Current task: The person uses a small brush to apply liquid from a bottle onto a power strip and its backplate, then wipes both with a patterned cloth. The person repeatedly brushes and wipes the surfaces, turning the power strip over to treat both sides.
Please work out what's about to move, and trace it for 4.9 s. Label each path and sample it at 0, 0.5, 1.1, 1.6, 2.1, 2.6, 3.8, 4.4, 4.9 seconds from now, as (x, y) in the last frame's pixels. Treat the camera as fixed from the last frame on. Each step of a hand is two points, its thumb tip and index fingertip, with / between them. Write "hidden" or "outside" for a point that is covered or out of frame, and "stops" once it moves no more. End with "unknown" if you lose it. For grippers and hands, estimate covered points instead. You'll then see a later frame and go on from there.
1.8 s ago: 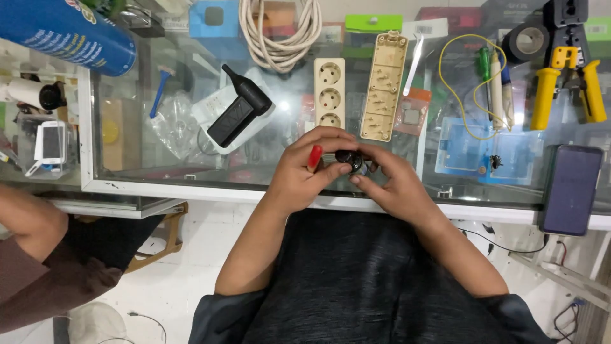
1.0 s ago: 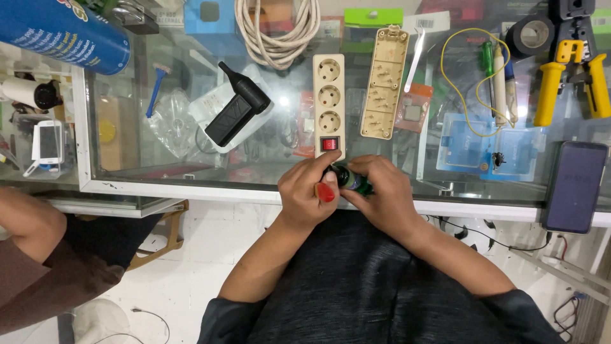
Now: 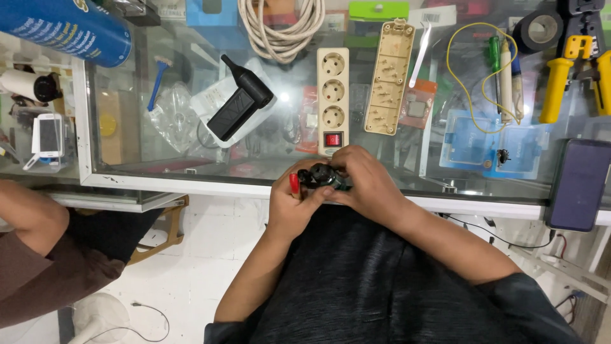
small green bottle with black flip cap: (327, 177) (316, 169) (326, 155) (384, 144) (374, 138) (385, 116) (318, 77) (321, 79) (319, 86)
wooden paintbrush with red handle tip: (295, 187) (293, 161) (300, 167) (359, 162) (345, 153) (358, 136) (291, 87) (296, 77) (300, 94)
cream three-socket power strip with red switch: (333, 101) (324, 102) (377, 102) (405, 109) (424, 117) (396, 124) (422, 120) (419, 114) (436, 110)
left hand: (335, 186)/(325, 161) (319, 155)/(316, 149) (329, 174)/(324, 153) (356, 159)/(369, 132) (373, 158)/(367, 124) (359, 140)/(374, 114) (324, 83)/(306, 60) (318, 82)/(297, 57) (328, 98)/(309, 80)
right hand: (320, 186)/(330, 164) (338, 113)/(347, 92) (404, 111)/(390, 105) (415, 126)/(405, 106) (419, 126)/(403, 111) (412, 129)/(396, 116) (424, 118)/(403, 109) (406, 120)/(398, 107) (434, 116)/(419, 103)

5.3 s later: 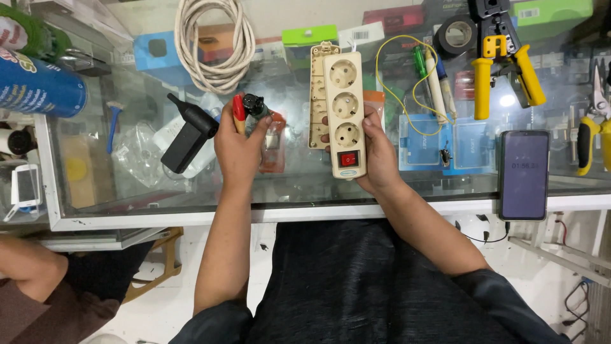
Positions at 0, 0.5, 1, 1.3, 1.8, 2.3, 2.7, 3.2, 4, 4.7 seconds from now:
wooden paintbrush with red handle tip: (240, 119) (212, 183) (276, 198) (275, 184) (279, 178) (293, 189) (283, 184) (284, 202) (283, 179) (271, 173)
cream three-socket power strip with red switch: (346, 116) (342, 120) (321, 122) (317, 128) (316, 131) (316, 135) (316, 134) (333, 126) (325, 129) (308, 144)
left hand: (272, 118)/(242, 96) (226, 169)/(225, 144) (295, 191)/(284, 173) (291, 170)/(297, 169) (298, 165)/(303, 169) (305, 177)/(309, 181) (293, 170)/(303, 171) (282, 200)/(286, 181) (294, 164)/(304, 163) (284, 155)/(292, 153)
right hand: (367, 121)/(354, 110) (361, 125)/(350, 113) (342, 125)/(322, 113) (340, 131)/(323, 116) (340, 138)/(325, 121) (339, 138)/(323, 120) (339, 142)/(321, 125) (358, 128)/(322, 121) (350, 134)/(329, 116) (331, 142)/(314, 120)

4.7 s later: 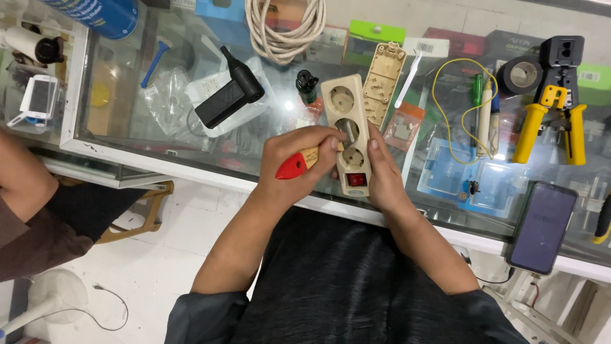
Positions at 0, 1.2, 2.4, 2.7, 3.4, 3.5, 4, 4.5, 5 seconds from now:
wooden paintbrush with red handle tip: (318, 152) (319, 152) (308, 153) (291, 166) (325, 145) (333, 144) (321, 142) (334, 162) (338, 156)
cream three-socket power strip with red switch: (348, 137) (349, 133) (353, 129) (370, 128) (365, 128) (375, 124) (341, 139) (342, 137) (350, 130)
left hand: (338, 138)/(344, 139) (339, 140)/(338, 147) (315, 143)/(322, 139) (301, 169)/(286, 164) (309, 143)/(327, 141) (311, 147)/(329, 142) (325, 151)/(332, 148) (310, 181)/(334, 177) (342, 173)/(341, 156)
right hand: (374, 141)/(360, 116) (377, 146)/(371, 121) (376, 146)/(372, 107) (393, 135)/(372, 110) (396, 135)/(381, 105) (399, 136)/(391, 106) (367, 148)/(349, 121) (374, 141)/(357, 118) (378, 138)/(362, 110)

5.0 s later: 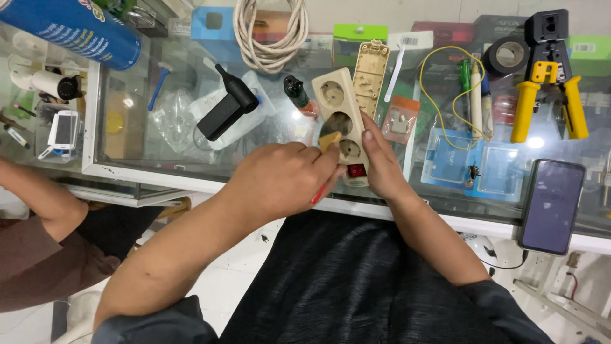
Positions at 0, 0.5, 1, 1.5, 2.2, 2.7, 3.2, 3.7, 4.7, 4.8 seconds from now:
wooden paintbrush with red handle tip: (327, 150) (319, 136) (325, 137) (303, 139) (334, 121) (322, 129) (319, 117) (319, 130) (324, 98) (322, 102)
cream three-socket power strip with red switch: (343, 127) (352, 125) (352, 122) (361, 139) (354, 143) (348, 142) (353, 142) (350, 145) (355, 145) (360, 140)
left hand: (333, 165)/(331, 150) (313, 134)/(327, 135) (314, 133)/(331, 139) (294, 149)/(295, 132) (337, 133)/(344, 119) (328, 127)/(327, 128) (321, 113)/(324, 115) (317, 122)/(325, 135) (330, 92)/(327, 110) (322, 89)/(329, 101)
right hand: (369, 131)/(352, 107) (381, 131)/(361, 105) (383, 131)/(372, 108) (384, 126)/(365, 109) (378, 126)/(356, 110) (373, 130)/(354, 109) (373, 126)/(355, 106) (369, 128)/(349, 108) (373, 130)/(350, 114) (383, 124)/(359, 108)

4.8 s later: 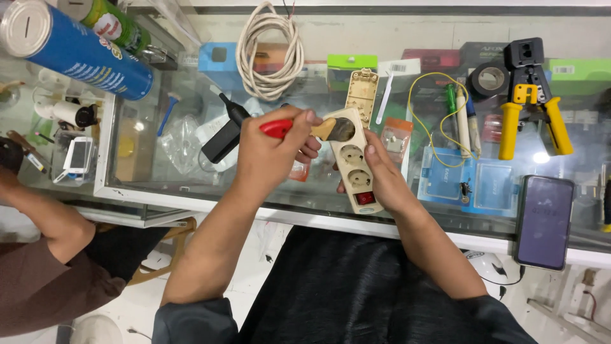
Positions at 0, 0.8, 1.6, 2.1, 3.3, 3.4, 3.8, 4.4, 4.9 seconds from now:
wooden paintbrush with red handle tip: (313, 129) (341, 147) (325, 150) (310, 138) (330, 205) (328, 199) (336, 195) (319, 181) (318, 187)
left hand: (312, 117)/(320, 128) (335, 168)/(348, 157) (313, 174)/(323, 165) (329, 128)/(316, 139) (337, 211)/(346, 201) (336, 203)/(344, 192) (348, 202)/(347, 189) (335, 179)/(331, 173) (327, 184)/(334, 190)
right hand: (373, 146)/(352, 131) (370, 138)/(353, 123) (372, 145)/(350, 129) (361, 154)/(344, 129) (381, 143)/(366, 121) (378, 145)/(360, 126) (409, 143)/(353, 116) (401, 145)/(358, 117) (385, 142)/(354, 114)

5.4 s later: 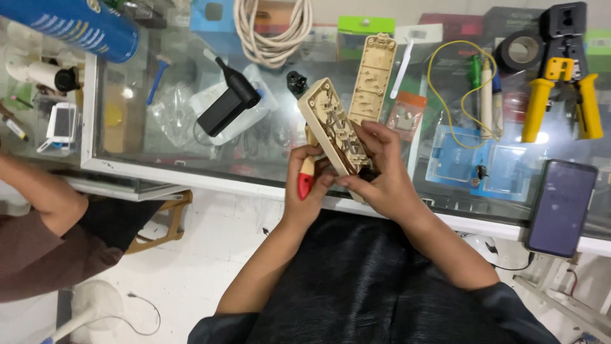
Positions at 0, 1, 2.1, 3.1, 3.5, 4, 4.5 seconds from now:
wooden paintbrush with red handle tip: (308, 162) (313, 137) (314, 139) (314, 140) (325, 144) (334, 126) (331, 143)
cream three-socket power strip with red switch: (336, 134) (317, 147) (317, 148) (314, 151) (319, 154) (320, 133) (367, 121)
long copper contact strip: (329, 140) (324, 158) (370, 154) (379, 155) stops
short dark wire piece: hidden hidden hidden (406, 132) (392, 144) (399, 146) (409, 150)
left hand: (332, 174)/(319, 152) (344, 173)/(313, 132) (325, 172)/(304, 126) (319, 179)/(305, 128) (310, 175)/(310, 133) (307, 165)/(321, 117) (345, 151)/(344, 124)
right hand: (337, 183)/(365, 126) (354, 171)/(357, 173) (387, 164)/(388, 154) (417, 141)/(420, 143) (390, 164)/(399, 139) (393, 154)/(376, 155) (391, 141)/(351, 132)

